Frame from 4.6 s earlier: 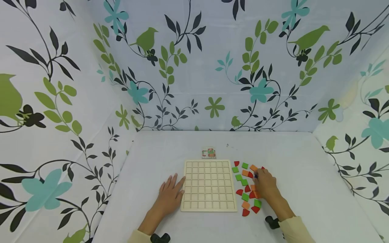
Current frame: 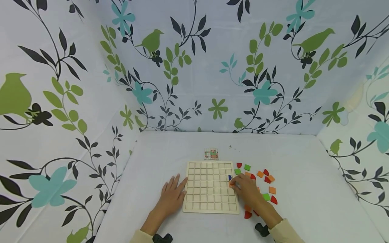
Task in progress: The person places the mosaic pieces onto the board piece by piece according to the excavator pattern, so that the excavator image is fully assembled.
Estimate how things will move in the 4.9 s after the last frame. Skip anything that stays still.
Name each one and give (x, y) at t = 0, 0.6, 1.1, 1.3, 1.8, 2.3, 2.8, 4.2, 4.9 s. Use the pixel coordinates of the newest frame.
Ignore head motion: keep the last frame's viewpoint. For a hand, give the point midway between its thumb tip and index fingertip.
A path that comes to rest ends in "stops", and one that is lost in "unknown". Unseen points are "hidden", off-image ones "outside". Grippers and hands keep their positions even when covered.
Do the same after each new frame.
red quarter-circle piece: (239, 165) (239, 165) (238, 164) (238, 164) (239, 163) (237, 180) (232, 188) (230, 192) (230, 192)
right hand: (227, 186) (227, 181) (236, 163) (235, 161) (234, 163) (231, 179) (226, 192) (247, 177) (248, 182)

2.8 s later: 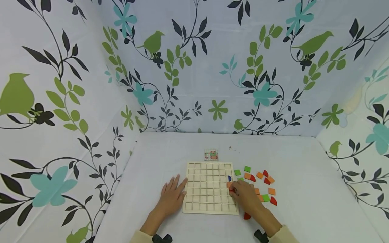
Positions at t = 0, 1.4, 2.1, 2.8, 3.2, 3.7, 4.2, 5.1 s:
red quarter-circle piece: (253, 178) (253, 178) (254, 181) (244, 185) (232, 196) (231, 199) stops
right hand: (226, 192) (247, 178) (248, 183) (239, 186) (227, 200) (227, 200) (227, 202) (233, 194)

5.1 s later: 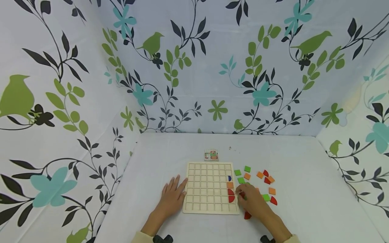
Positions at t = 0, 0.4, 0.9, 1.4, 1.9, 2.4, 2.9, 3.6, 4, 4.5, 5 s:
red quarter-circle piece: (266, 173) (266, 173) (265, 170) (262, 167) (243, 163) (227, 167) (223, 170) stops
right hand: (233, 194) (261, 173) (261, 170) (257, 168) (238, 163) (222, 168) (217, 172) (217, 174) (224, 169) (243, 168) (241, 166)

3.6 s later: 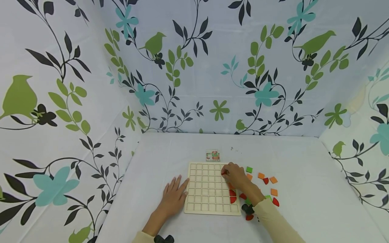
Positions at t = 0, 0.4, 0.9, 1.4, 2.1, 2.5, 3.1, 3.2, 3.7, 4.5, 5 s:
green square piece: (249, 169) (249, 169) (249, 169) (247, 167) (244, 167) (236, 168) (226, 175) (225, 176) stops
right hand: (219, 175) (225, 169) (245, 168) (243, 167) (239, 166) (232, 167) (221, 175) (220, 177) (220, 180) (218, 173) (218, 174)

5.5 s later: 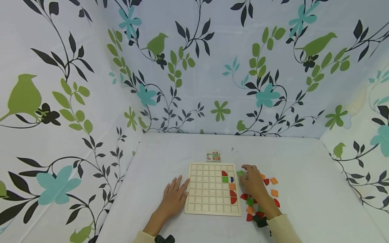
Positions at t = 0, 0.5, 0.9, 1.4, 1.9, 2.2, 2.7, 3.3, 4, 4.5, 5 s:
orange square piece: (250, 178) (250, 178) (250, 178) (248, 176) (237, 177) (230, 180) (226, 184) stops
right hand: (237, 171) (247, 178) (246, 176) (244, 175) (233, 177) (226, 179) (221, 185) (221, 187) (232, 177) (236, 174) (239, 172)

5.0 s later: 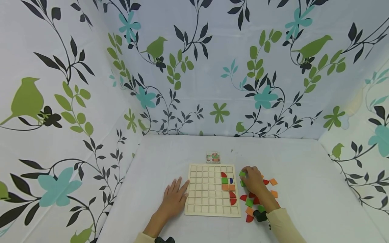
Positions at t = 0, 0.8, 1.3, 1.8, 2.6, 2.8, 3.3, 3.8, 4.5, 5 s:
green square piece: (243, 174) (239, 176) (233, 187) (227, 193) stops
green square piece: (242, 184) (242, 184) (242, 184) (242, 184) (242, 184) (242, 184) (243, 184) (245, 181) (242, 183) (235, 188)
right hand: (238, 173) (234, 175) (227, 187) (223, 195) (222, 195) (221, 195) (235, 184) (241, 181) (237, 183) (230, 187)

